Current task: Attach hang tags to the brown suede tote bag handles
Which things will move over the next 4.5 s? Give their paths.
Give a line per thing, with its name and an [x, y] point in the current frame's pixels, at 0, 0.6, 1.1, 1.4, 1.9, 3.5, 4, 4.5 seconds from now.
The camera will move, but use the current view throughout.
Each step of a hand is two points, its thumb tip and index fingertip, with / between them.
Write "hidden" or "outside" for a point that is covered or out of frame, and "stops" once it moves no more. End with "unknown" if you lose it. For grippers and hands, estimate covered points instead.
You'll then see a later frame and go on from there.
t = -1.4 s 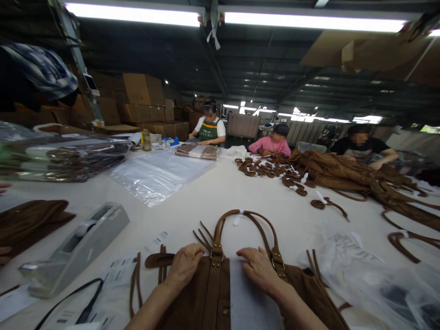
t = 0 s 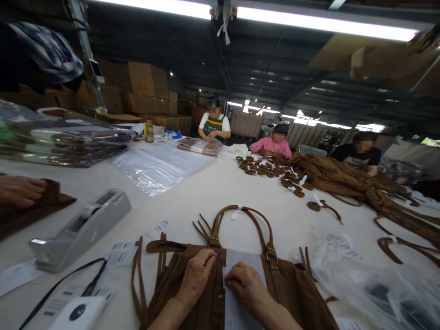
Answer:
long white barcode hang tag: [235, 273] [223, 273] hidden hidden hidden hidden hidden hidden
left hand: [213, 257]/[217, 261] [218, 262]/[223, 267] [217, 261]/[220, 268] stops
right hand: [231, 282]/[225, 286] [227, 264]/[224, 267] [224, 254]/[222, 260] [223, 254]/[223, 262] [222, 257]/[221, 265] unknown

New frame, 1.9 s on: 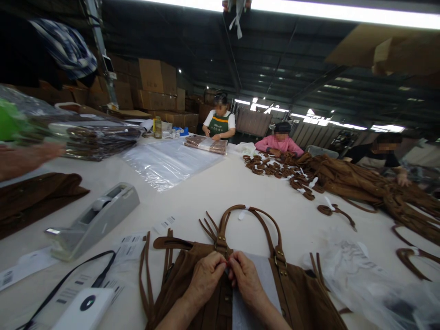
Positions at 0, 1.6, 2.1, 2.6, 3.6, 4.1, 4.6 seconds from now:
long white barcode hang tag: hidden hidden hidden hidden [225, 276] [216, 291] [217, 288]
brown suede tote bag: [252, 295] [252, 295] [252, 295] [252, 295] [252, 295] [259, 310] [254, 300]

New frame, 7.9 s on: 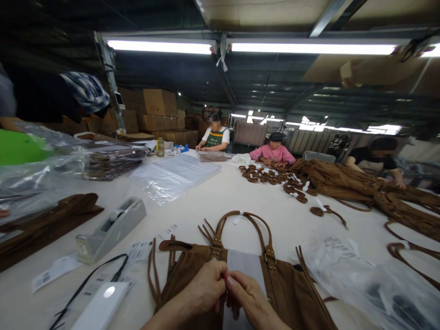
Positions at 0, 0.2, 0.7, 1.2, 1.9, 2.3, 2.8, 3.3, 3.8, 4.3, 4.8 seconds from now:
small white hang tag with string loop: [232, 303] [243, 300] [251, 277] [257, 261] [252, 262] [249, 261] [249, 263] hidden hidden hidden hidden
brown suede tote bag: [244, 291] [244, 291] [241, 284] [240, 284] [241, 283] stops
left hand: [231, 286]/[231, 288] [216, 266]/[218, 269] [217, 241]/[214, 242] [221, 236]/[214, 240] [218, 236]/[214, 241] [211, 241]/[215, 239] [212, 245]/[214, 243] [204, 238]/[206, 239] [203, 237]/[204, 238] [203, 236]/[204, 238] [209, 238]/[210, 237]
right hand: [228, 277]/[220, 285] [222, 269]/[224, 282] [232, 248]/[232, 257] [231, 245]/[228, 250] [224, 245]/[222, 249] [221, 243]/[220, 247] [220, 243]/[218, 246] [215, 238]/[210, 240] [211, 241]/[208, 242] stops

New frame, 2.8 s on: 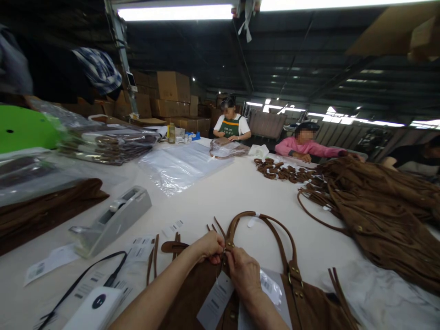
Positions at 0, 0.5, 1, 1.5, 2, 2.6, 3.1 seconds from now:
small white hang tag with string loop: [270, 288] hidden hidden hidden hidden [239, 262] [242, 261]
left hand: [223, 254]/[225, 252] [214, 245]/[216, 247] [213, 245]/[214, 246] [212, 244]/[213, 246] [220, 247]/[221, 245] [218, 242]/[216, 245] [220, 255]/[218, 256]
right hand: [232, 254]/[230, 256] [227, 248]/[221, 249] [222, 248]/[218, 249] [220, 249]/[218, 252] [223, 248]/[220, 251] [239, 271]/[238, 253] [239, 256]/[239, 253]

